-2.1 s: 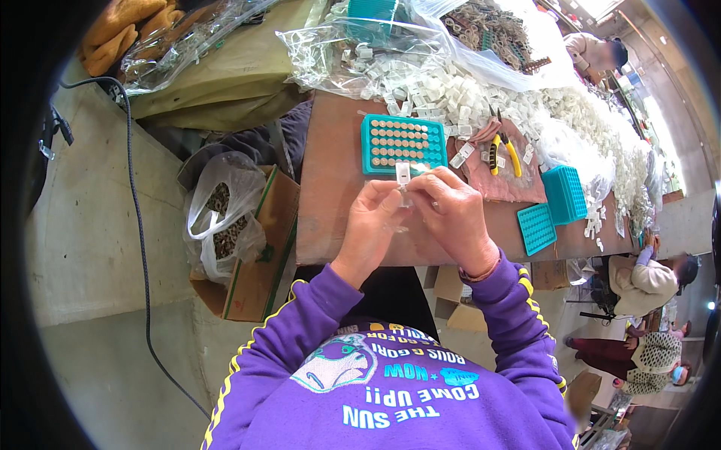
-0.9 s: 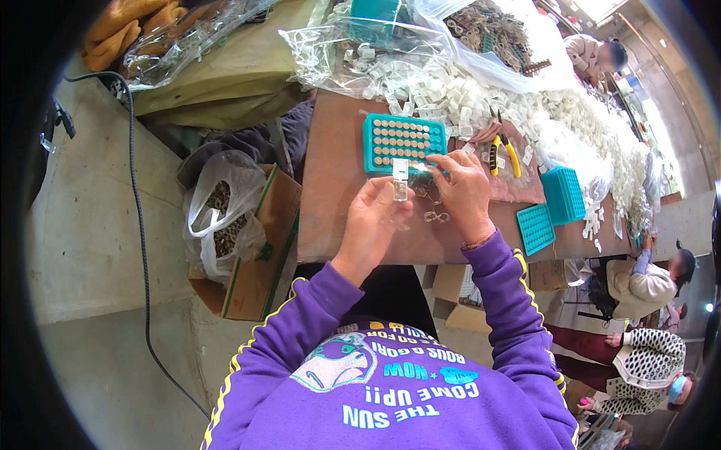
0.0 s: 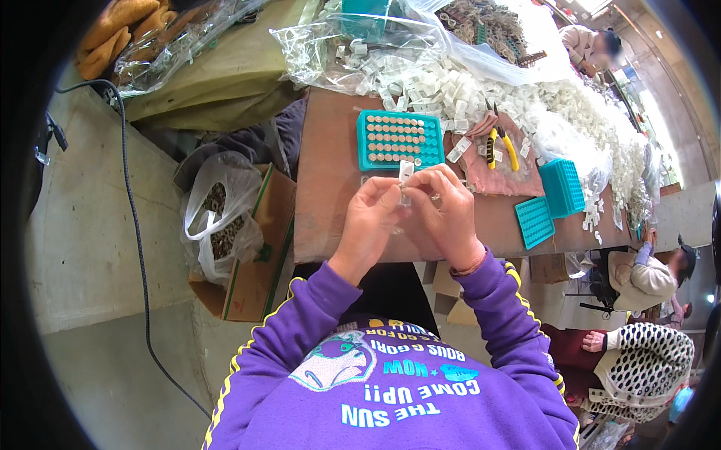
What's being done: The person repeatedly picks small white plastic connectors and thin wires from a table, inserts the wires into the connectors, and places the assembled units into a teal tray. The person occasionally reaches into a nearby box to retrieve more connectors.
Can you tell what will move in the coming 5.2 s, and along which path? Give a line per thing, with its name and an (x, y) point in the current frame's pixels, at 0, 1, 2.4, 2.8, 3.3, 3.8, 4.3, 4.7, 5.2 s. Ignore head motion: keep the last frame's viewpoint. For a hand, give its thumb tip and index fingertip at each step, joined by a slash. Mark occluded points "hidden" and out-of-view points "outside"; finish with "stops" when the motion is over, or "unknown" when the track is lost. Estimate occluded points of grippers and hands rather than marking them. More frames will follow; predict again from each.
small white plastic connector case with wire: (406, 179) (381, 166) (409, 197) (410, 202) (398, 199) (405, 199) (410, 199) (411, 202) (416, 210)
left hand: (391, 187)/(396, 183) (364, 170)/(377, 165) (400, 195)/(407, 187) (402, 197)/(409, 191) (384, 196)/(393, 186) (392, 198)/(401, 185) (396, 198)/(404, 186) (396, 197)/(406, 187) (406, 201)/(417, 194)
right hand: (409, 193)/(412, 186) (395, 179)/(405, 154) (410, 206)/(412, 193) (413, 209)/(415, 198) (467, 202)/(472, 191) (482, 175)/(483, 174) (436, 201)/(435, 194) (427, 200)/(423, 190) (425, 214)/(414, 194)

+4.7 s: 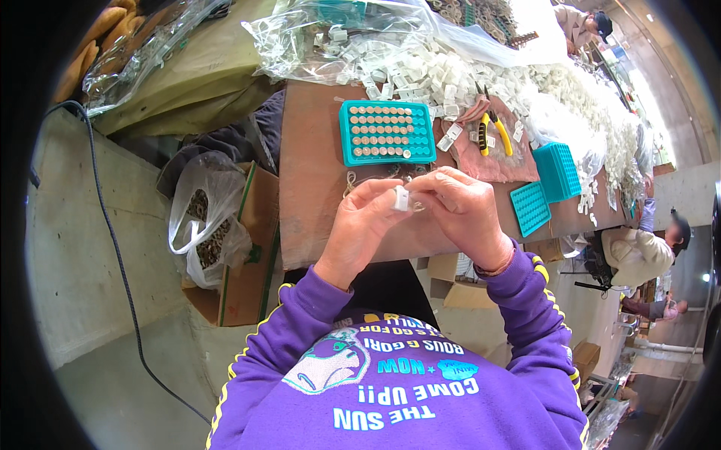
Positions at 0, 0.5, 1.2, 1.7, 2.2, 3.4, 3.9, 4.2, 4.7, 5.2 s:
small white hinged plastic connector case: hidden hidden hidden hidden hidden (360, 178) (371, 226) (384, 208) (366, 224) (360, 229)
thin coiled wire bundle: hidden hidden hidden hidden hidden hidden (456, 180) (483, 176) (440, 215) (427, 260)
left hand: (385, 194)/(395, 182) (396, 197)/(407, 188) (390, 194)/(404, 187) (391, 197)/(405, 190) (362, 74)/(363, 57) (358, 185)/(356, 148) (365, 235)/(370, 220) (401, 217)/(407, 187) (407, 222)/(407, 205) (398, 231)/(398, 223)
right hand: (418, 196)/(414, 186) (417, 211)/(404, 191) (413, 204)/(416, 198) (410, 213)/(414, 201) (453, 237)/(456, 230) (448, 177)/(442, 168) (463, 179)/(464, 175) (487, 177)/(493, 176) (441, 225)/(442, 221) (447, 238)/(430, 226)

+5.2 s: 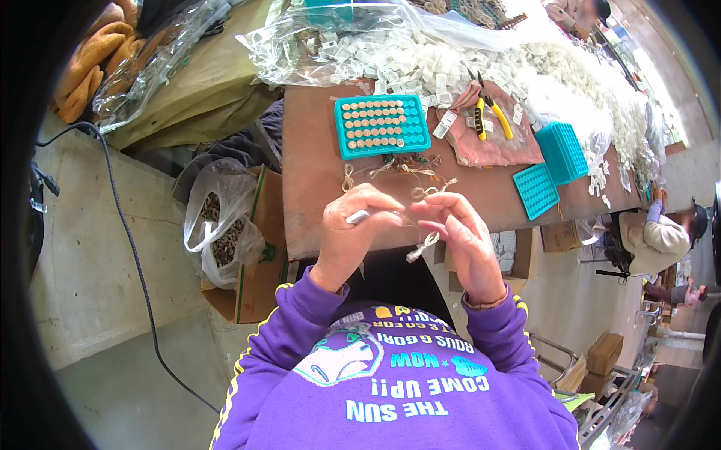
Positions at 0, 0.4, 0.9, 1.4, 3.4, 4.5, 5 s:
small white hinged plastic connector case: (357, 217) (369, 228) (380, 222) (391, 206) (395, 205) (365, 162) (375, 162)
thin coiled wire bundle: (424, 244) (441, 261) (439, 243) (426, 251) (437, 247) hidden (385, 206)
left hand: (395, 217)/(394, 209) (403, 226)/(400, 218) (411, 221)/(404, 207) (398, 221)/(402, 202) (402, 223)/(391, 218) (352, 169)/(359, 167) (363, 171)/(369, 167)
right hand: (442, 221)/(425, 210) (423, 237)/(418, 253) (418, 227)/(422, 215) (420, 217)/(417, 214) (415, 236)/(418, 233) (405, 146)/(411, 141) (410, 104)/(407, 100)

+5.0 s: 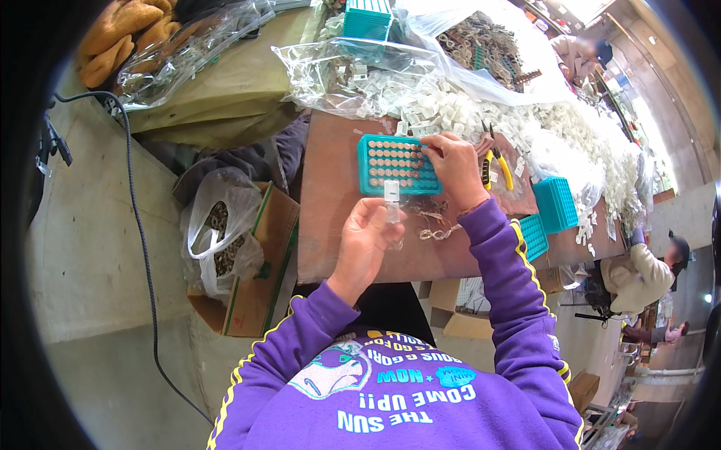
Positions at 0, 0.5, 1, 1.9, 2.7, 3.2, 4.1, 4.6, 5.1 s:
small white hinged plastic connector case: (392, 200) (392, 199) (396, 199) (400, 201) (395, 200) (398, 199) (412, 214) (411, 227) (409, 224)
thin coiled wire bundle: (395, 242) (397, 240) (399, 245) (399, 247) (397, 244) (398, 245) (401, 255) (410, 262) (421, 269)
left hand: (380, 207)/(385, 203) (379, 206)/(383, 202) (388, 211)/(389, 205) (387, 210)/(392, 207) (383, 206)/(387, 202) (387, 210)/(391, 204) (395, 216)/(405, 209) (395, 212)/(413, 209) (420, 225)/(437, 226)
right hand: (427, 149)/(425, 144) (425, 173)/(426, 169) (407, 213)/(408, 208) (406, 215)/(402, 206) (424, 164)/(429, 160) (405, 210)/(406, 202) (416, 212)/(413, 194) (414, 238)/(417, 213) (431, 247)/(435, 231)

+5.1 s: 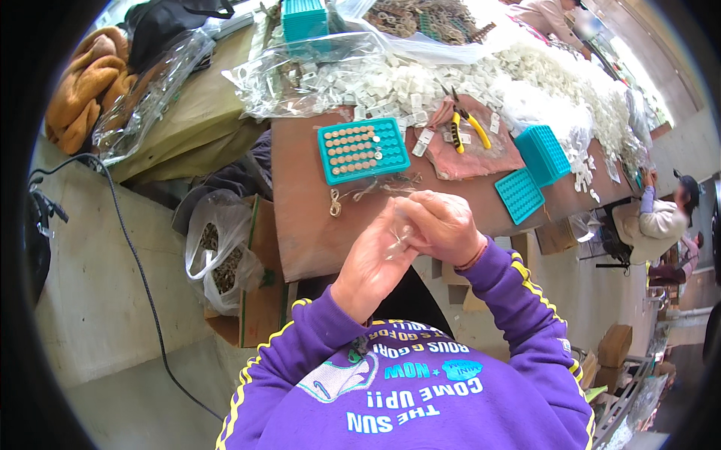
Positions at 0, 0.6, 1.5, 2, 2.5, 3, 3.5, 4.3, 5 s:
small white hinged plastic connector case: (378, 204) (379, 202) (379, 204) (381, 205) (379, 203) (393, 206) (392, 214) (391, 213) (396, 207)
thin coiled wire bundle: (397, 246) (386, 233) (385, 237) (383, 237) (374, 240) (387, 243) (390, 248) stops
left hand: (388, 203)/(405, 200) (364, 200)/(371, 190) (363, 203)/(371, 191) (364, 201)/(374, 193) (362, 198)/(376, 190) (377, 202)/(388, 193) (386, 200)/(389, 204) (384, 199)/(387, 202) (380, 201)/(393, 190)
right hand: (404, 222)/(401, 205) (466, 190)/(469, 180) (469, 150)/(471, 149) (473, 149)/(473, 144) (466, 149)/(463, 150) (435, 169)/(432, 171) (399, 196)/(401, 200) (452, 182)/(454, 175) (408, 200)/(409, 195)

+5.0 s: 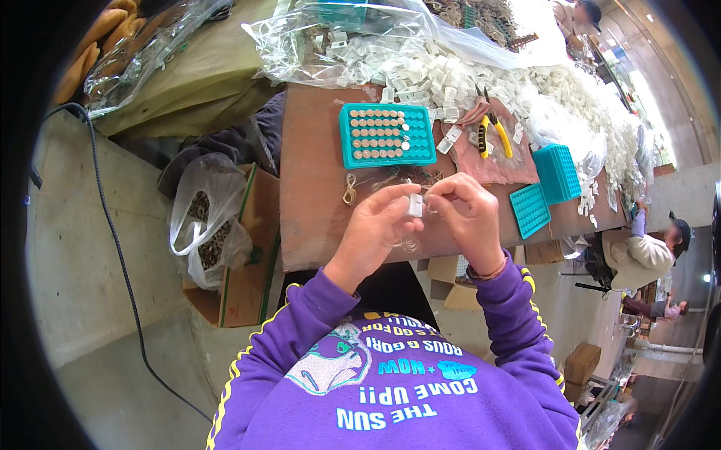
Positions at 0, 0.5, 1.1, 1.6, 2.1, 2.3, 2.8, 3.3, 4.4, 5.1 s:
small white hinged plastic connector case: (416, 205) (416, 207) (414, 207) (416, 213) (414, 213) (421, 222) hidden hidden hidden hidden
small white hinged plastic connector case: (449, 138) (449, 138) (449, 138) (449, 138) (449, 138) (449, 138) (462, 120) (476, 98) (370, 229) (379, 254)
left hand: (400, 195)/(413, 185) (404, 199)/(417, 193) (403, 200)/(415, 194) (405, 204)/(418, 199) (404, 204)/(417, 199) (412, 212)/(423, 202) (447, 134)/(445, 120) (463, 107)/(460, 99) (409, 229)/(411, 208) (416, 250)/(421, 233)
right hand: (430, 200)/(432, 194) (432, 208)/(431, 203) (424, 211)/(427, 206) (427, 214)/(431, 209) (421, 216)/(424, 210) (436, 219)/(442, 212) (479, 240)/(480, 235) (452, 194)/(460, 191) (435, 242)/(418, 239) (437, 240)/(428, 235)

